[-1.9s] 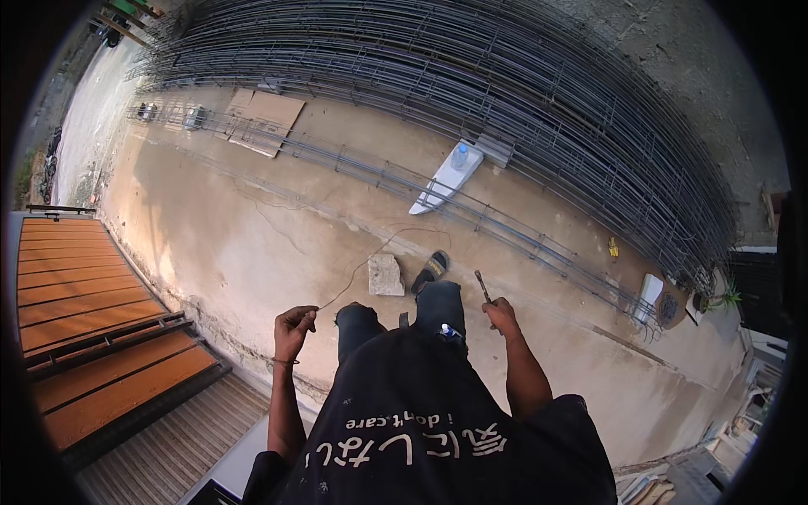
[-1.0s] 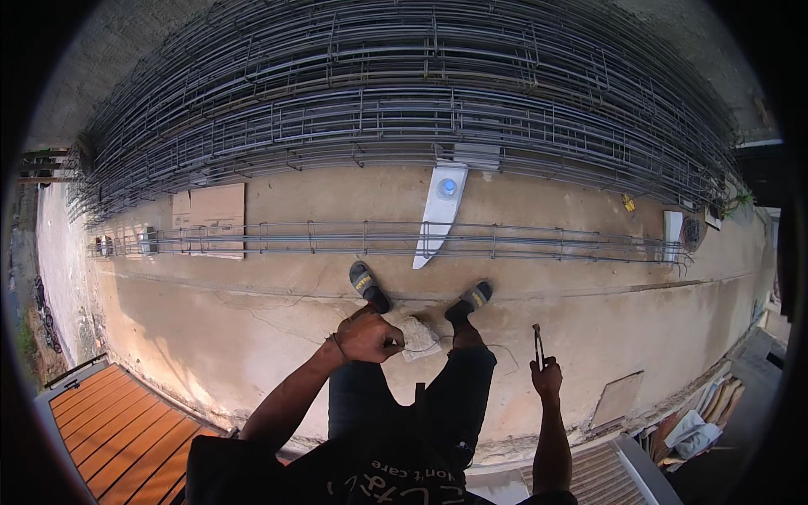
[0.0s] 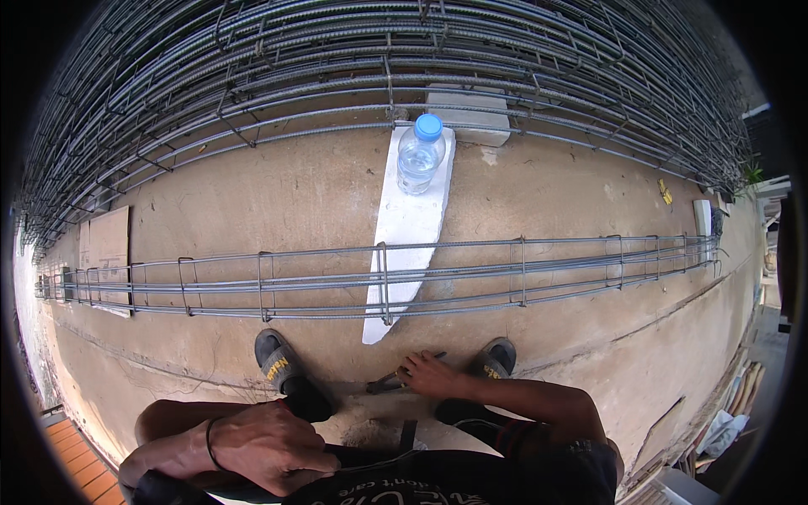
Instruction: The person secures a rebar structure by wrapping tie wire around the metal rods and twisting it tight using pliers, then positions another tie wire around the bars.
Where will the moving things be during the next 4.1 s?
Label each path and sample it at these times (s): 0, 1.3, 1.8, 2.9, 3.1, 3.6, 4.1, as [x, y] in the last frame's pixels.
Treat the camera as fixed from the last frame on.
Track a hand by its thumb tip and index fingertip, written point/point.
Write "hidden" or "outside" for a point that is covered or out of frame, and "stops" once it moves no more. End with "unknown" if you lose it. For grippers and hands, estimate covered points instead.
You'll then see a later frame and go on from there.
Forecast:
long thin tie wire: [461, 422] [552, 422] [500, 359] [515, 342] [516, 342] [534, 323] [543, 334]
left hand: [320, 479]/[333, 475] [440, 373]/[444, 367] [371, 306]/[365, 302] [393, 304]/[378, 307] [391, 302]/[378, 308] [390, 291]/[370, 297] [388, 292]/[366, 297]
right hand: [413, 382]/[403, 368] [553, 409]/[552, 398] [454, 330]/[449, 342] [442, 307]/[445, 301] [440, 307]/[443, 301] [442, 301]/[442, 292] [440, 343]/[449, 326]

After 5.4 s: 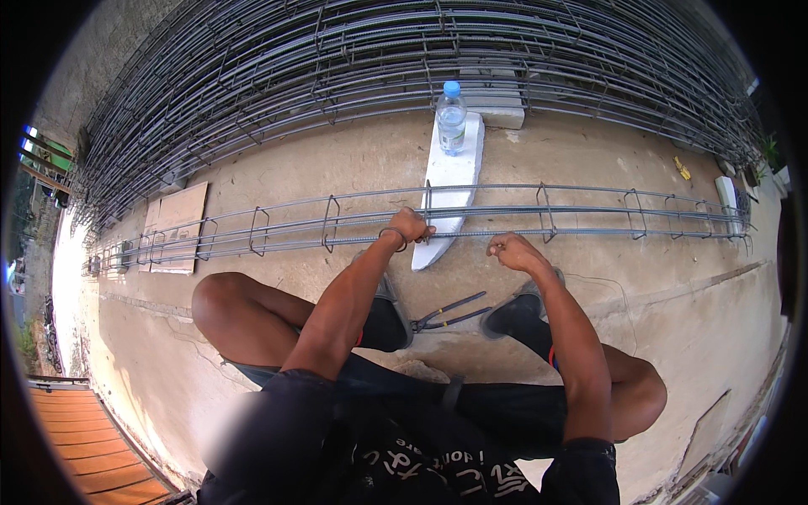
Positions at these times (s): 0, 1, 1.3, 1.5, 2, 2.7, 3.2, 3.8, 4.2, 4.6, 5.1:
long thin tie wire: [568, 274] [572, 272] [566, 277] [561, 280] [558, 280] [498, 271] [486, 259] [482, 254] [489, 266] [486, 256] [510, 243]
left hand: [432, 232]/[421, 236] [433, 224]/[419, 232] [436, 229]/[422, 235] [437, 233]/[425, 239] [436, 235]/[425, 243] [446, 193]/[452, 194] [435, 169]/[443, 170] [425, 160]/[427, 161] [452, 173]/[459, 169] [412, 171]/[423, 157] [431, 186]/[435, 182]
right hand: [494, 248]/[492, 252] [490, 270]/[489, 272] [482, 277]/[479, 278] [474, 267]/[471, 270] [478, 260]/[472, 262] [469, 229]/[464, 214] [455, 221]/[447, 214] [458, 209]/[449, 217] [465, 222]/[459, 227] [455, 222]/[448, 228] [476, 218]/[476, 223]

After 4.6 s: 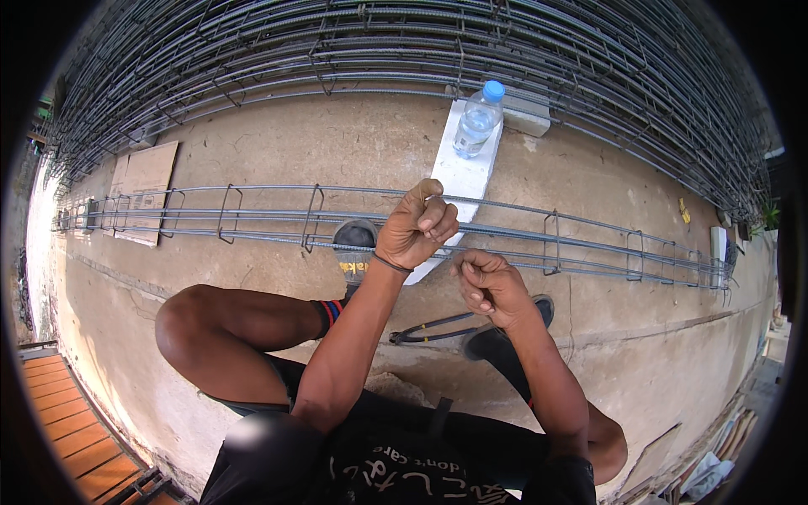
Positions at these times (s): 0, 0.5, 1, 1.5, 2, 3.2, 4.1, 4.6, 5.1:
long thin tie wire: [499, 316] [518, 286] [518, 245] [497, 219] [500, 236] [554, 309] [472, 293] [470, 289] [487, 274]
left hand: [430, 197]/[446, 180] [441, 203]/[445, 195] [438, 266]/[440, 271] [441, 268]/[431, 267] [432, 271]/[423, 270] [424, 269]/[425, 268] [424, 251]/[421, 249] [414, 247]/[417, 243] [411, 260]/[412, 256]
right hand: [468, 264]/[459, 269] [487, 253]/[485, 255] [495, 238]/[494, 236] [466, 224]/[466, 224] [443, 235]/[441, 234] [432, 241]/[439, 249] [431, 255]/[438, 256] [424, 259]/[435, 260] [428, 249]/[439, 257]

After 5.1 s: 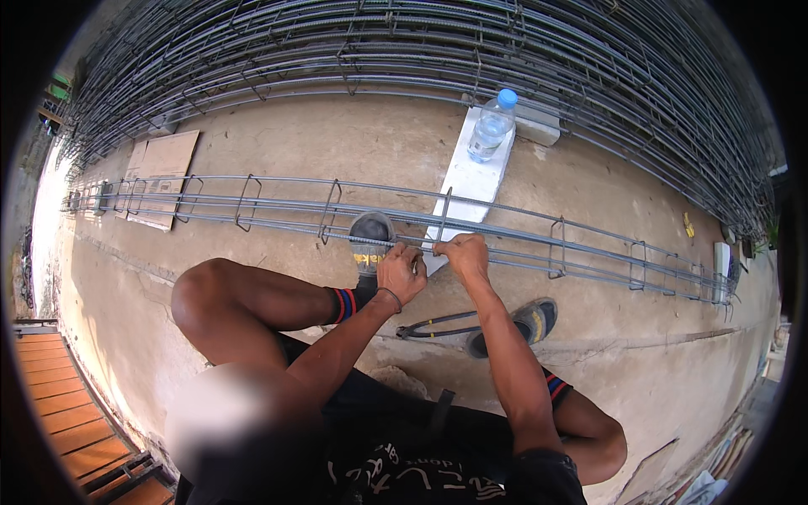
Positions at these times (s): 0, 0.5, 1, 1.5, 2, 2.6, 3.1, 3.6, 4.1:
long thin tie wire: [492, 271] [503, 291] [495, 286] [487, 291] [475, 318] [452, 327] [455, 306] [463, 309] [485, 302]
left hand: [420, 256]/[421, 252] [426, 251]/[428, 233] [433, 257]/[435, 253] [433, 257]/[426, 254] [426, 250]/[424, 247] [423, 263]/[429, 261] [432, 268]/[438, 259] [427, 268]/[431, 260] [427, 247]/[423, 244]
right hand: [436, 245]/[446, 254] [434, 244]/[446, 251] [432, 246]/[447, 254] [449, 256]/[452, 255] [439, 268]/[441, 266] [435, 278]/[431, 263] [438, 265]/[439, 257] [433, 268]/[433, 257] [445, 252]/[447, 245]

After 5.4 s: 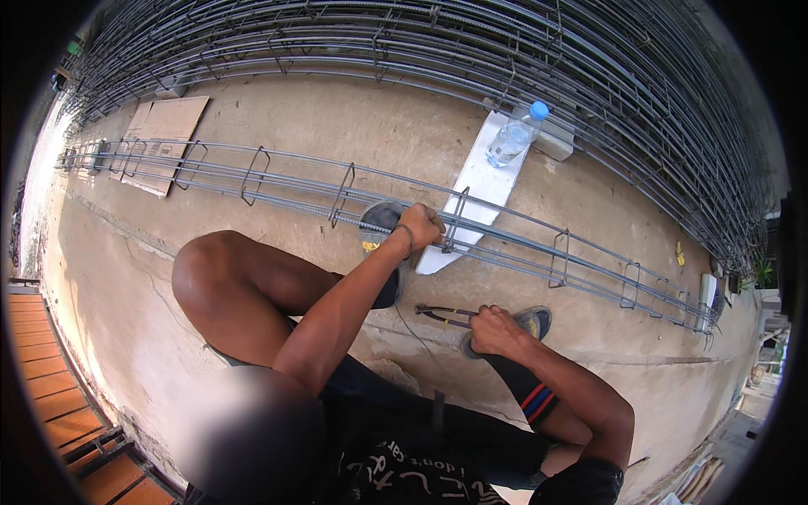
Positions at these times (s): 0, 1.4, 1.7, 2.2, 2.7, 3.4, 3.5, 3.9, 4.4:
black pliers with yellow bands: [452, 316] [477, 242] [473, 240] [468, 237] [473, 234] [480, 237] [478, 238] [471, 221] [504, 211]
long thin tie wire: [407, 323] [419, 332] [419, 333] [418, 332] [418, 330] [435, 340] [449, 341] [439, 342] [431, 334]
left hand: [440, 237]/[441, 231] [441, 221]/[441, 226] [442, 223]/[445, 226] [443, 226]/[445, 228] [441, 234]/[448, 229] [440, 226]/[450, 245] [437, 233]/[461, 250] [442, 233]/[448, 250] [438, 230]/[440, 238]
right hand: [482, 334]/[480, 320] [502, 251]/[503, 226] [500, 249]/[499, 223] [501, 238]/[500, 218] [500, 233]/[501, 220] [509, 239]/[511, 243] [509, 242]/[511, 245] [497, 216]/[498, 198] [526, 212]/[532, 200]

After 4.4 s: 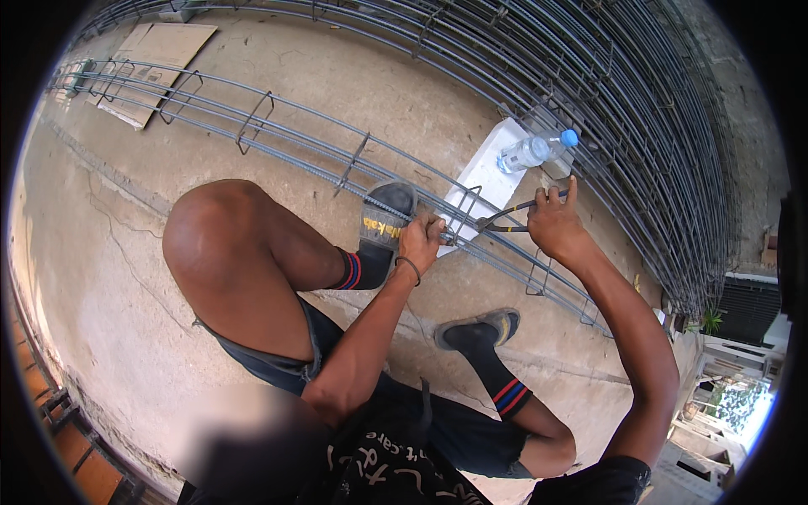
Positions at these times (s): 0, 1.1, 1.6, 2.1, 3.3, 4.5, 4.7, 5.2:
black pliers with yellow bands: [515, 218] [495, 231] [530, 234] [522, 246] [485, 230] stops
left hand: [441, 220]/[439, 228] [442, 224]/[440, 228] [448, 247]/[450, 241] [447, 231]/[448, 216] [443, 237]/[446, 211] stops
right hand: [534, 224]/[539, 213] [527, 256]/[521, 226] [558, 277]/[549, 240] [550, 267]/[548, 244] [507, 238]/[512, 224] [501, 241]/[507, 218] [504, 246]/[510, 225] [516, 243]/[518, 219]

